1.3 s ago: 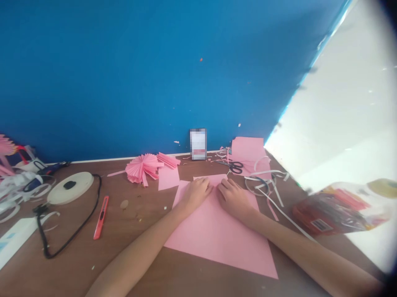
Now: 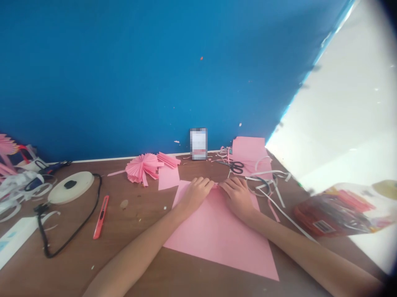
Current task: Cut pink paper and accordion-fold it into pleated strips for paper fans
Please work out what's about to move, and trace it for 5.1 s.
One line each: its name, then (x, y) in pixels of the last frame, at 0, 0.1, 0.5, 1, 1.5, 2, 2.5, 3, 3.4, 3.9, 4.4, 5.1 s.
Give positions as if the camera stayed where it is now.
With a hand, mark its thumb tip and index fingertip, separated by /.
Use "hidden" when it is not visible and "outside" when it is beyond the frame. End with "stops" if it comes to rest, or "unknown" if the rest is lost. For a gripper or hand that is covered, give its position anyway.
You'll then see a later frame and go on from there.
small pink paper strip: (216, 186) (217, 187) (214, 196) (212, 188) stops
left hand: (210, 187)/(211, 188) (210, 187)/(211, 187) (206, 180)/(206, 184) (210, 188)/(203, 187) (208, 186)/(209, 186) (209, 188)/(211, 187) (210, 187)/(208, 185) (211, 188)/(207, 187) (210, 189)/(207, 188) (210, 188)/(208, 189) (209, 187)/(207, 189) (208, 184)/(205, 180)
right hand: (224, 187)/(220, 187) (223, 186)/(221, 186) (223, 187)/(220, 187) (219, 188)/(218, 189) (225, 186)/(221, 187) (221, 187)/(215, 183) (223, 186)/(215, 181) (226, 187)/(216, 183) (225, 187)/(218, 185) (220, 192)/(212, 184) (219, 194)/(210, 184) (224, 189)/(221, 186)

